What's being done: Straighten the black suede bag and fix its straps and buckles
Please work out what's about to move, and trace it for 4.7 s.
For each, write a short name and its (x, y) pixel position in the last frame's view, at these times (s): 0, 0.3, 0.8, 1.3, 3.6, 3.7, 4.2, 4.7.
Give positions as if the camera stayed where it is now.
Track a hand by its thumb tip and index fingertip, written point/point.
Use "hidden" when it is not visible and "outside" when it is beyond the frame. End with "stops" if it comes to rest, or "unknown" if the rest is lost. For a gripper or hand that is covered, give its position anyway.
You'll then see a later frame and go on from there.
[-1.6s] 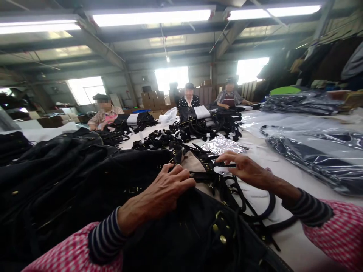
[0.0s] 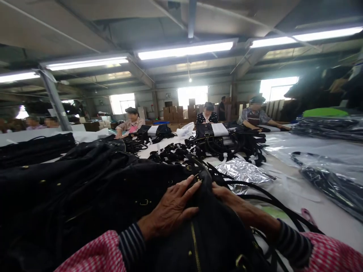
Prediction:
black suede bag with gold buckles: (170, 227) (178, 227) (184, 211) (183, 213) (155, 233) (163, 231) (158, 231) (152, 252)
left hand: (199, 209)/(202, 182) (202, 180)/(199, 188) (196, 153)/(193, 155) (194, 149)/(193, 148) unknown

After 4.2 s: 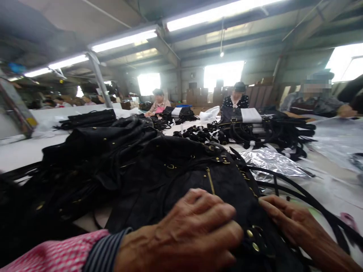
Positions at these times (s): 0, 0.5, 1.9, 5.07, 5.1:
black suede bag with gold buckles: (181, 189) (181, 198) (199, 194) (164, 124) (163, 123)
left hand: (225, 247)/(234, 232) (136, 190)/(137, 190) (146, 196)/(153, 189) (96, 100)/(108, 99) (95, 96)/(106, 96)
right hand: (260, 202)/(257, 208) (243, 190)/(237, 185) unknown

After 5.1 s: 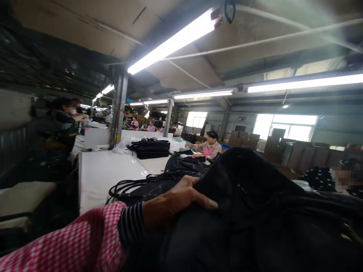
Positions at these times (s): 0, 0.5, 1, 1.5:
black suede bag with gold buckles: (252, 219) (197, 150) (189, 166) (189, 166)
black suede bag with gold buckles: (172, 214) (172, 214) (186, 237) outside
left hand: (221, 208)/(221, 194) (183, 143)/(180, 143) (186, 214)/(187, 213) outside/(175, 235)

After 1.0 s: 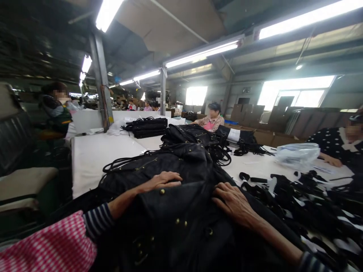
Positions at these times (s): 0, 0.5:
black suede bag with gold buckles: (181, 204) outside
left hand: (181, 182)/(183, 182) (167, 247)/(165, 205)
right hand: (212, 198)/(213, 200) (230, 233)/(224, 225)

